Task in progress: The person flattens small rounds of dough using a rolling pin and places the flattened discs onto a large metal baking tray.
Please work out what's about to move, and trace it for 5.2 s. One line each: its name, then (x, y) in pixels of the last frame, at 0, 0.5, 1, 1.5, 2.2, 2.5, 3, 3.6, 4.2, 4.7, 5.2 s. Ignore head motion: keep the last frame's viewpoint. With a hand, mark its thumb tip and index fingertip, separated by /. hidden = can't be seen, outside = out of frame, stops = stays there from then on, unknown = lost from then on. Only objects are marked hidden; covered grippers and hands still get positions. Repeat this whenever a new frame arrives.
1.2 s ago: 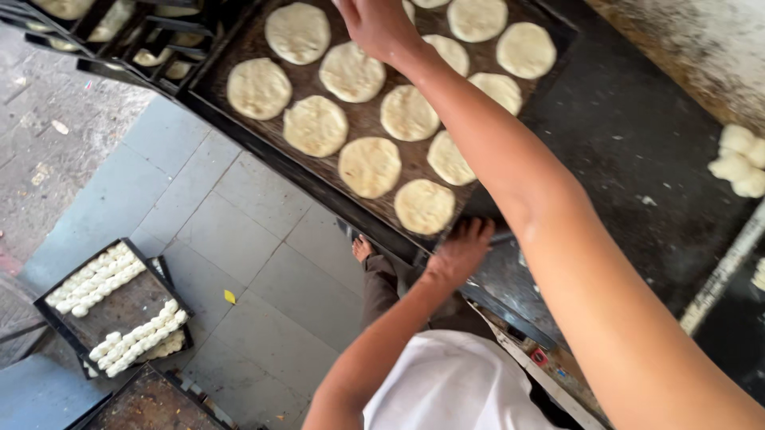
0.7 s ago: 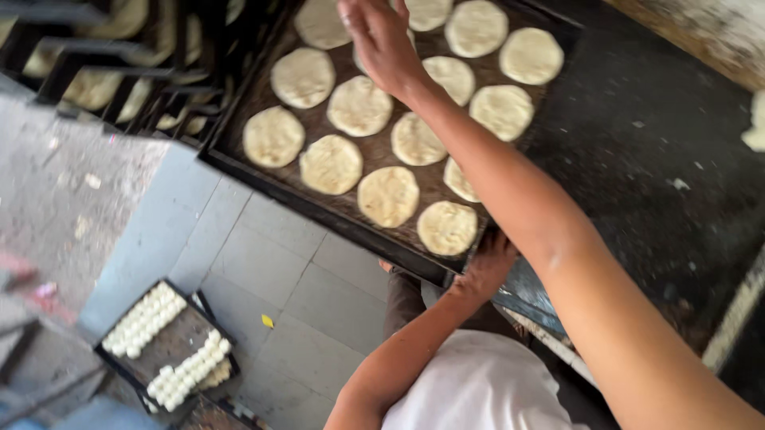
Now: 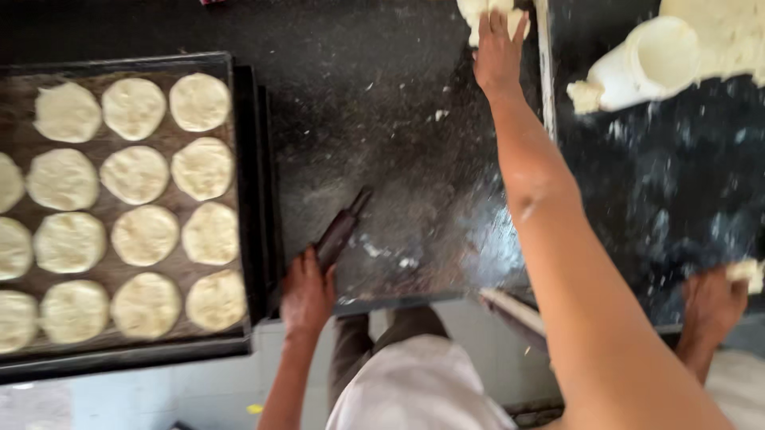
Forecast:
dark wooden rolling pin: (335, 239) (330, 231) (326, 235) (328, 234) (328, 230) (333, 237) (357, 212) (379, 271) (366, 262) (364, 248) (367, 244)
small round of dough: hidden hidden hidden (383, 182) (384, 229) (386, 236) (373, 218) (378, 226) (268, 238) (144, 189) (23, 142)
left hand: (331, 265)/(308, 245) (336, 260)/(307, 249) (334, 262)/(305, 255) (335, 261)/(306, 251) (335, 261)/(306, 248) (345, 253)/(308, 246) (356, 213)/(321, 205) (370, 291)/(359, 267) (366, 279)/(344, 253) (372, 263)/(351, 249) (371, 266)/(349, 250)
right hand: (484, 33)/(488, 17) (444, 150)/(444, 138) unknown

